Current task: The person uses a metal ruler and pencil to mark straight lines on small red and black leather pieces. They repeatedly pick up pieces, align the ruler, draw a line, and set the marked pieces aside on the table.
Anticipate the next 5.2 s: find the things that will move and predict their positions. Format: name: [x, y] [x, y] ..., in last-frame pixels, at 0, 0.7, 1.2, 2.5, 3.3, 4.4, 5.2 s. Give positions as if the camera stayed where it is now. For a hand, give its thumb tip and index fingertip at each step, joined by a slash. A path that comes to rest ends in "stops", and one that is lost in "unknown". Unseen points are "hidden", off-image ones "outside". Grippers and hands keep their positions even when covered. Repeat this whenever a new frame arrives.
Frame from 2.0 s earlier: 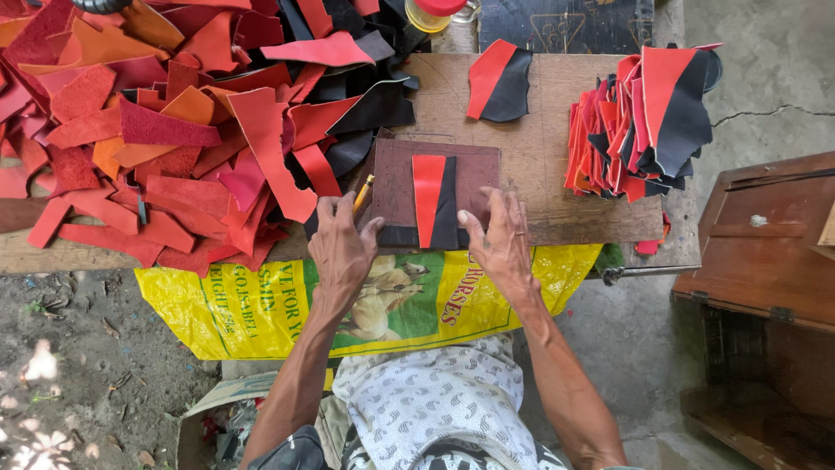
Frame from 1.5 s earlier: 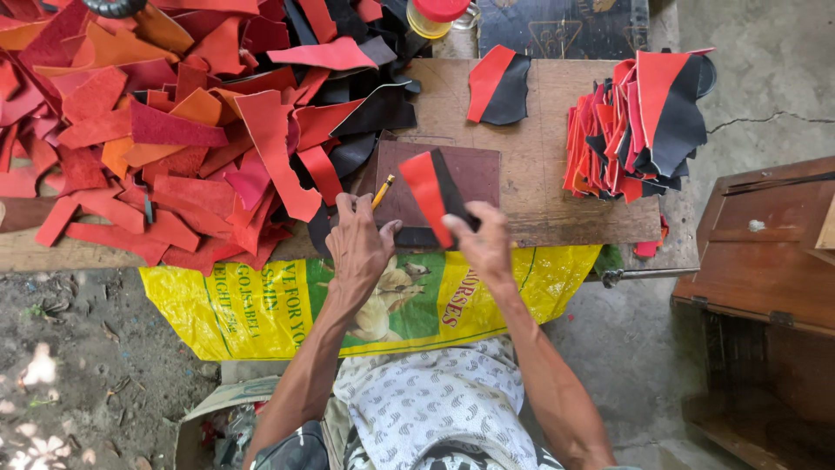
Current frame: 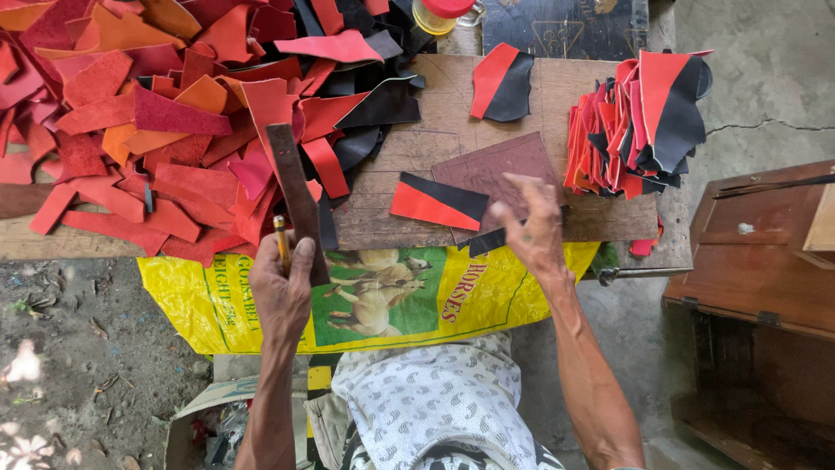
yellow pencil: [282, 242] [376, 253] [372, 249] [370, 199] [378, 213] [387, 236] [343, 248]
short dark metal ruler: [298, 202] [405, 225] [404, 222] [403, 219] [404, 219] [406, 218] [374, 192]
left hand: [309, 240]/[307, 237] [399, 258]/[402, 255] [396, 253]/[400, 257] [383, 191]/[382, 185] [393, 204]/[390, 191] [381, 257]/[374, 258] [361, 239]/[358, 250]
right hand: [492, 211]/[506, 174] [417, 218]/[414, 195] [403, 218]/[404, 190] [408, 225]/[405, 185] [409, 224]/[405, 184] [406, 225]/[405, 186] [484, 194]/[488, 185]

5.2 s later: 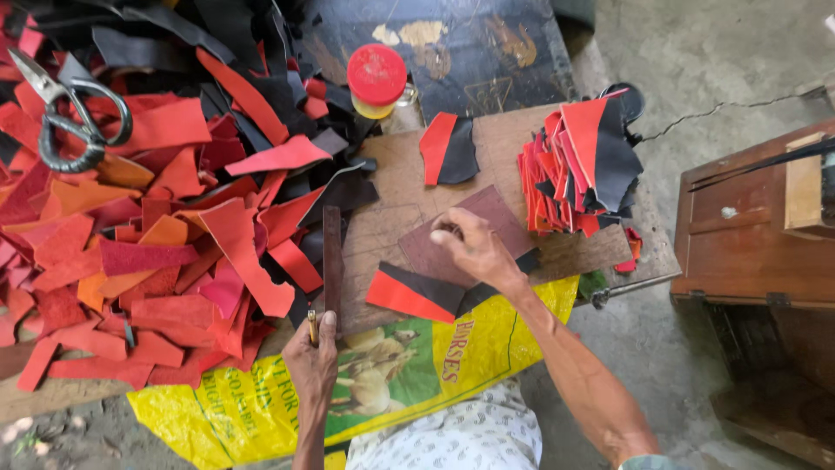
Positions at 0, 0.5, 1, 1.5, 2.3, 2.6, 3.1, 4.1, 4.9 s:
yellow pencil: [313, 328] [309, 335] [302, 335] [302, 313] [323, 233] [300, 243] [300, 308] [295, 352] [346, 328]
short dark metal ruler: [331, 265] [327, 272] [321, 275] [318, 258] [305, 232] [317, 246] [303, 256] [314, 288] [368, 279]
small red and black leather piece: [415, 292] [427, 221] [426, 132] stops
wide black leather piece with red triangle: [600, 150] [600, 150] [584, 160] [511, 183] [391, 256] [393, 260] [380, 266] stops
left hand: [328, 315]/[329, 324] [324, 319]/[326, 332] [318, 318]/[315, 336] [313, 300]/[309, 323] [336, 248]/[333, 234] [315, 254]/[292, 240] [308, 313]/[298, 323] [319, 343]/[323, 341] [369, 321]/[376, 325]
right hand: [433, 244]/[435, 234] [441, 213]/[439, 201] [592, 183]/[629, 137] [529, 210]/[528, 201] [423, 265]/[421, 262] [456, 290]/[455, 273] [415, 306]/[406, 251] [437, 250]/[406, 253] [385, 292]/[385, 259]

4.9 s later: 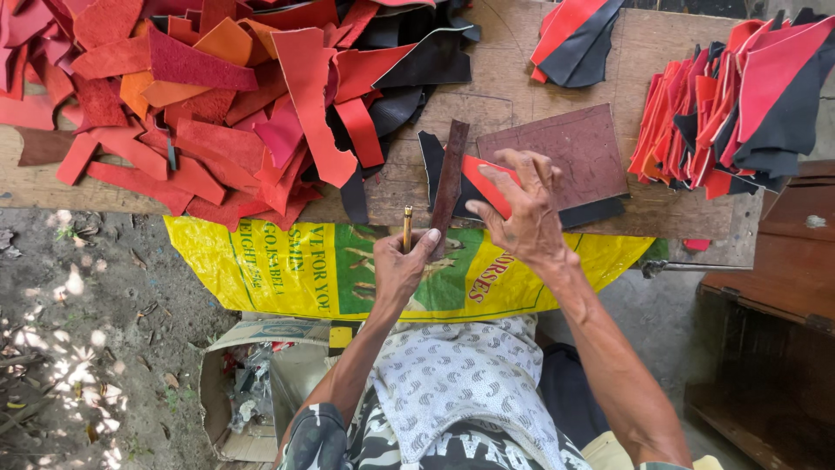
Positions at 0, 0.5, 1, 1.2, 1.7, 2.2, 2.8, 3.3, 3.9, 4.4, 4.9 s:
yellow pencil: [407, 230] [405, 229] [409, 231] [368, 242] [308, 257] [319, 243] [415, 215] [413, 228] stops
short dark metal ruler: [447, 187] [449, 189] [455, 189] [414, 183] [346, 182] [355, 170] [452, 176] [451, 173] [450, 172] [451, 168] [450, 165]
wide black leather piece with red triangle: [472, 185] [472, 185] [472, 185] [482, 194] [480, 169] [460, 166] stops
left hand: [435, 232]/[438, 238] [435, 230]/[437, 239] [437, 234]/[439, 242] [402, 242]/[402, 242] [345, 246]/[349, 246] [353, 240]/[355, 232] [443, 221]/[442, 218] [437, 235]/[434, 249] [433, 231]/[435, 246] stops
right hand: [469, 209]/[485, 172] [452, 203]/[456, 160] [470, 197]/[484, 150] [510, 211]/[554, 163] [500, 142]/[501, 100] [477, 211]/[482, 188] [470, 215]/[485, 165] [461, 179]/[458, 145] [461, 179]/[461, 137] [460, 172]/[459, 128] [458, 193]/[461, 125]

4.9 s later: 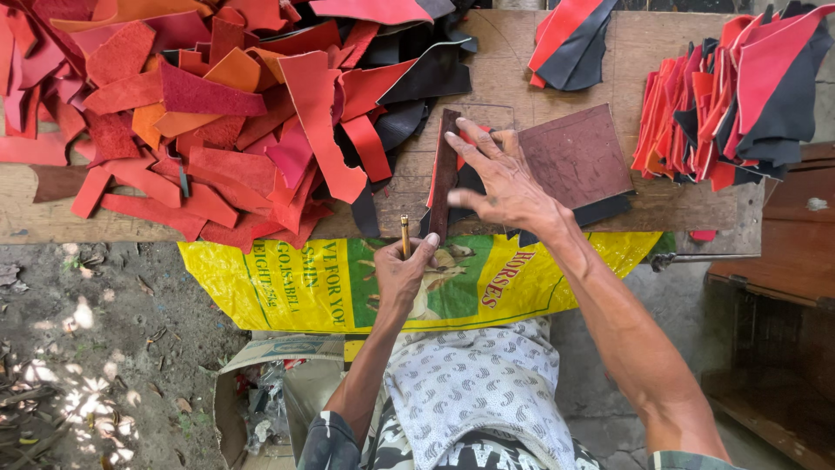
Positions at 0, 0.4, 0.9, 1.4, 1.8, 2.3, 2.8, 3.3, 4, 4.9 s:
yellow pencil: [406, 238] [403, 237] [406, 233] [413, 238] [408, 248] [423, 243] [427, 234] [426, 222] [397, 226] [428, 99]
short dark metal ruler: [444, 176] [443, 176] [442, 175] [443, 182] [444, 194] [442, 191] [443, 187] [429, 171] [433, 166] outside
left hand: [432, 237]/[433, 256] [431, 235]/[433, 248] [433, 231]/[435, 245] [438, 233]/[437, 260] [432, 251]/[433, 257] [434, 248]/[426, 263] [437, 244]/[427, 251] [438, 234]/[412, 213] [411, 224]/[398, 232] [450, 103]/[431, 82]
right hand: [453, 203]/[451, 137] [468, 222]/[451, 136] [457, 221]/[450, 133] [444, 219]/[454, 137] [445, 224]/[454, 144] [441, 222]/[451, 146] [450, 214]/[452, 148] [437, 206]/[437, 129] [426, 121]/[427, 74] [508, 22]/[511, 12]

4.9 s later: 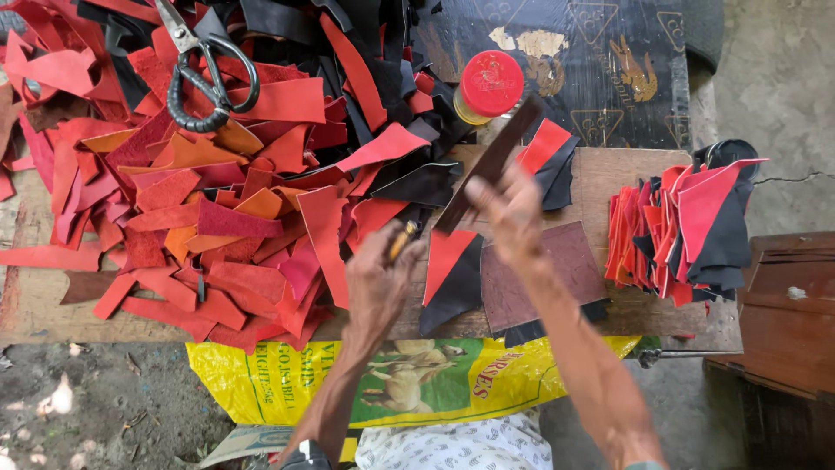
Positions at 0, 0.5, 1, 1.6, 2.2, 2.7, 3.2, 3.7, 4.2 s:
yellow pencil: [402, 242] [418, 233] [323, 169] [128, 38] hidden hidden [275, 420] [386, 436] [355, 399]
short dark metal ruler: [489, 164] [489, 84] [489, 84] [489, 84] [489, 84] [489, 84] [489, 84] hidden hidden
long tapered saw blade: hidden hidden hidden hidden hidden hidden [583, 354] [449, 375] [415, 384]
long red and black leather piece with white edge: [402, 193] [392, 190] [378, 192] [389, 242] stops
pink leather piece with gray tip: [388, 145] [388, 145] [383, 139] [387, 171] stops
left hand: [420, 246]/[405, 226] [398, 239]/[408, 211] [391, 226]/[391, 214] [159, 41]/[167, 68] outside outside [325, 419]/[324, 433] [398, 429]/[395, 395] [384, 410]/[398, 394]
right hand: [469, 182]/[473, 169] [439, 210]/[430, 157] [428, 180]/[418, 137] [463, 294]/[459, 271] [469, 296]/[467, 274] [465, 284]/[467, 257] [593, 441]/[591, 320] [461, 354]/[464, 341] [463, 259]/[479, 239]

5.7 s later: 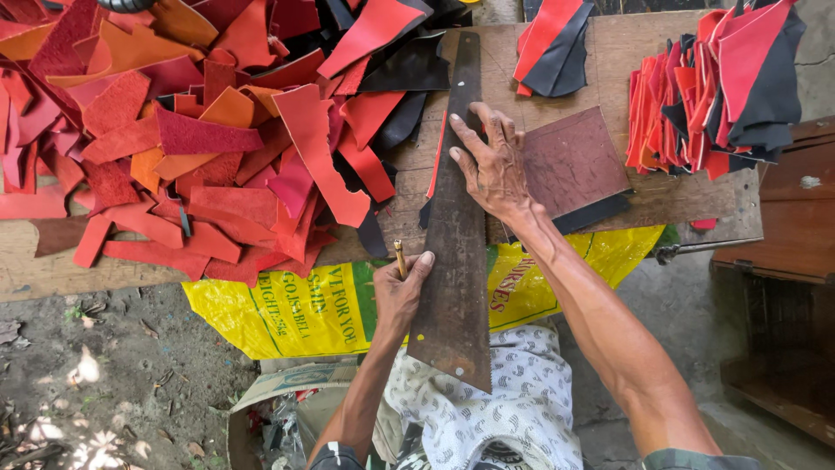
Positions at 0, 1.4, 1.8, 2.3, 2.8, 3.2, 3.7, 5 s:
yellow pencil: [401, 260] [401, 261] [345, 255] [407, 113] [412, 103] [411, 107] [415, 161] [407, 175]
long tapered saw blade: [457, 219] [453, 213] [459, 208] [462, 199] stops
left hand: [427, 257]/[431, 262] [426, 256]/[433, 266] [366, 252]/[378, 248] [437, 105]/[435, 106] [442, 100]/[438, 103] [442, 104]/[436, 105] [435, 151]/[430, 148] [435, 173]/[427, 170]
right hand: [454, 153]/[454, 120] [448, 218]/[456, 117] [447, 216]/[458, 120] [450, 208]/[461, 120] stops

